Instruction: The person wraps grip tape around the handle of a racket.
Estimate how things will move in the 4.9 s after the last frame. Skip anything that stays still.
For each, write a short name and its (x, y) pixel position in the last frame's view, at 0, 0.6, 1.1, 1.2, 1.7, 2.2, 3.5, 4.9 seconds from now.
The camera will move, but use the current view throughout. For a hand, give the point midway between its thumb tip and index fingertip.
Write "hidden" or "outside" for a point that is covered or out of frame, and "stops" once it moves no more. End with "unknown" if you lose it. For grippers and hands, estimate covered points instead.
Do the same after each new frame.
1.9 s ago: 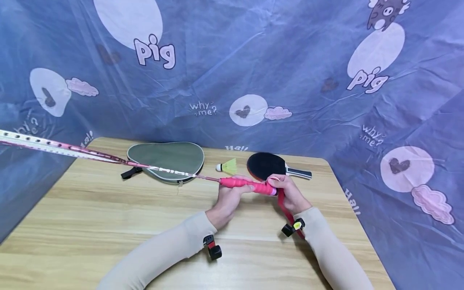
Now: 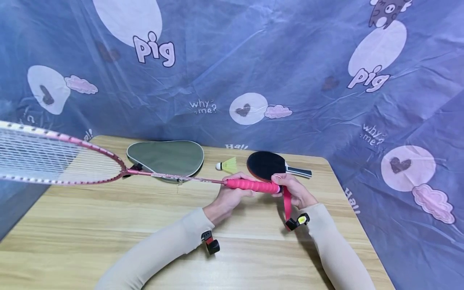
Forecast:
pink and white badminton racket: (138, 172) (136, 173) (140, 167) (141, 163) (140, 170) (144, 171) (141, 191) (142, 173)
right hand: (278, 182) (279, 175) (279, 180) (281, 183) (279, 185) (273, 184) (281, 172) (279, 175)

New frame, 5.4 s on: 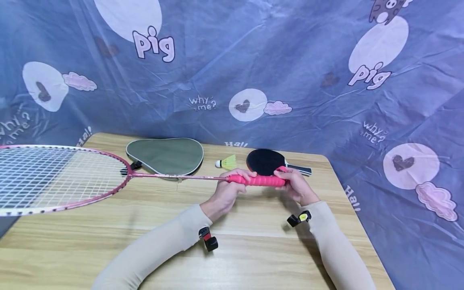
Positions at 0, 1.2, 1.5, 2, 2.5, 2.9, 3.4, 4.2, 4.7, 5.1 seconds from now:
pink and white badminton racket: (141, 175) (142, 176) (143, 173) (144, 173) (145, 180) (144, 170) (144, 184) (143, 178) (143, 184) (144, 189)
pink grip tape: (260, 180) (258, 178) (258, 180) (260, 180) (262, 181) (259, 175) (259, 175) (257, 170) (257, 172) (259, 175)
left hand: (252, 186) (253, 177) (253, 178) (256, 180) (259, 182) (254, 170) (255, 177) (251, 169) (251, 173) (254, 177)
right hand: (280, 173) (284, 173) (284, 174) (286, 175) (285, 173) (287, 166) stops

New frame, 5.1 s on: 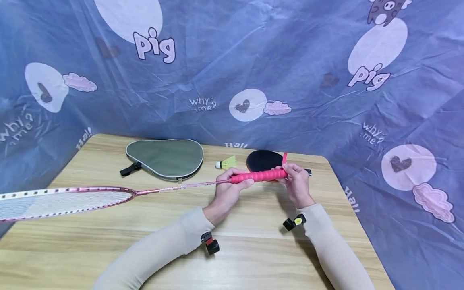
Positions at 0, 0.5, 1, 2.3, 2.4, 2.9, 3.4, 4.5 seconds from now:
pink and white badminton racket: (144, 193) (147, 196) (146, 194) (146, 176) (145, 176) (145, 181) (143, 177) (142, 172)
left hand: (255, 178) (258, 183) (254, 175) (249, 169) stops

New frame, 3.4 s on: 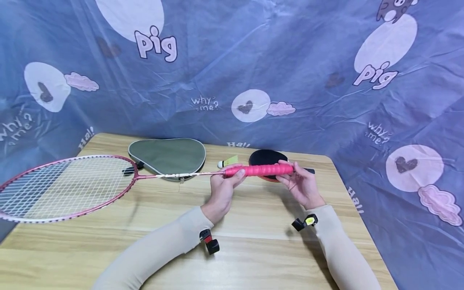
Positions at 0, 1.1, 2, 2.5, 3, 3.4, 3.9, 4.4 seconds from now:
pink and white badminton racket: (145, 177) (144, 172) (149, 169) (147, 188) (150, 202) (153, 205) (159, 204) (160, 205)
pink grip tape: (260, 170) (256, 173) (259, 175) (256, 192) (252, 202) (252, 205) (256, 207) (256, 208)
left hand: (247, 168) (247, 169) (206, 173) (199, 192) (197, 205) (196, 209) (195, 206) (193, 199)
right hand: (293, 163) (288, 171) (293, 175) (290, 193) (282, 201) (283, 204) (286, 208) (285, 209)

